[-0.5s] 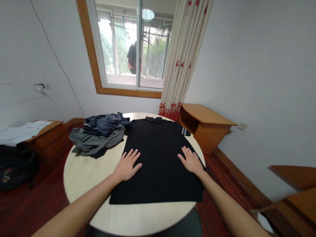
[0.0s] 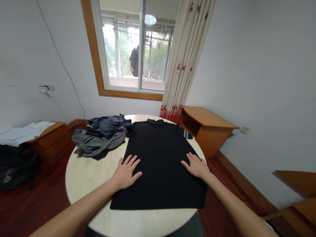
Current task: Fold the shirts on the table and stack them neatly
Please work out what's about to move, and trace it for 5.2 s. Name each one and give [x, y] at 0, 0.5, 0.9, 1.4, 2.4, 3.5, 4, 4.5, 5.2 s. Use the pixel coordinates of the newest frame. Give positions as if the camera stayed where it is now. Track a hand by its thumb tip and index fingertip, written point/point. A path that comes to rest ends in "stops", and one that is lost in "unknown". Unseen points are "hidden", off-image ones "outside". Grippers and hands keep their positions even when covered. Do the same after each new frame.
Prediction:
left hand: [142, 170]/[141, 160] [133, 132]/[132, 131] [138, 123]/[138, 123] [142, 130]/[141, 127] [138, 121]/[137, 122] [145, 127]/[141, 122] [150, 131]/[146, 128] [152, 132]/[148, 127] [145, 131]/[144, 129]
right hand: [182, 160]/[186, 154] [159, 140]/[159, 139] [159, 141]/[158, 141] [159, 142]/[158, 141] [159, 142]/[158, 140] [158, 142]/[157, 140] [158, 142]/[157, 141] [158, 142]/[157, 141] [170, 132]/[171, 130]

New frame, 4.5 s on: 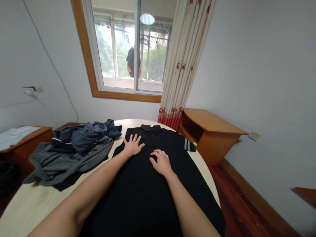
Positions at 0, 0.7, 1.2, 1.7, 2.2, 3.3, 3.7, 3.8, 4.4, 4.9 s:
left hand: [144, 143]/[140, 136] [135, 143]/[134, 139] unknown
right hand: [151, 158]/[150, 156] [167, 144]/[168, 141] [187, 145]/[190, 142] [173, 145]/[172, 137] [173, 134]/[171, 136] [163, 133]/[168, 131] [174, 147]/[178, 145] [177, 152]/[182, 149] [172, 168]/[176, 160] [165, 172]/[168, 162]

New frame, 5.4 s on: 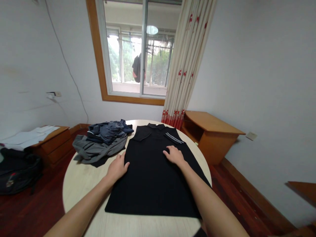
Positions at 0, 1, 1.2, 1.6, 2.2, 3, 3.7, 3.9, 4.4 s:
black polo shirt: [155, 161] [164, 162] [164, 163] [163, 160] [166, 159] [163, 149] stops
left hand: [127, 161]/[125, 152] [157, 187]/[157, 171] [160, 194]/[162, 184] [144, 134]/[140, 139] [146, 130]/[144, 130] [154, 135]/[151, 131] [150, 132]/[147, 128] [149, 131]/[146, 127] [149, 141]/[147, 136]
right hand: [164, 150]/[167, 147] [160, 151]/[159, 149] [154, 154]/[152, 151] [146, 162]/[143, 158] [149, 161]/[143, 159] [156, 166]/[152, 164] [149, 160]/[146, 158] stops

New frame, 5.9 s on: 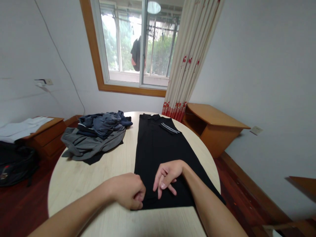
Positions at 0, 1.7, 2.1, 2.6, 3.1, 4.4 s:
left hand: [139, 206]/[139, 206] [157, 178]/[163, 172] [158, 185]/[160, 166] [156, 181]/[161, 175] [154, 181]/[160, 175] [179, 202]/[178, 196]
right hand: [163, 190]/[154, 194] [139, 118]/[142, 117] [150, 134]/[150, 131] [194, 161]/[197, 155] [199, 171]/[205, 170] [172, 129]/[173, 129]

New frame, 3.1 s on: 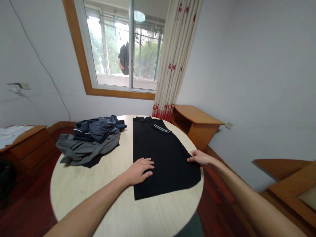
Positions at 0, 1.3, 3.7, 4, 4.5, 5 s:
black polo shirt: [159, 153] [152, 151] [148, 144] stops
left hand: [152, 174]/[156, 169] [173, 189]/[172, 185] unknown
right hand: [187, 161]/[191, 160] [163, 129]/[164, 129] [147, 129]/[151, 126] [147, 127]/[151, 124] [156, 128]/[156, 124] [154, 151]/[156, 144]

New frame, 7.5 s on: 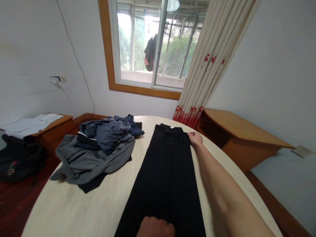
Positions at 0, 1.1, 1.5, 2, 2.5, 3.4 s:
black polo shirt: [168, 172] [171, 171] [171, 171] [171, 171] [173, 176] [172, 190]
left hand: [168, 235]/outside [173, 212]/[173, 192] [166, 204]/[167, 187] [144, 173]/[153, 171] [141, 190]/[153, 189] [150, 168]/[145, 171]
right hand: [188, 133]/[189, 135] [170, 137]/[174, 133] [171, 171]/[172, 160] [198, 165]/[194, 156] [202, 191]/[188, 177] [194, 172]/[193, 176]

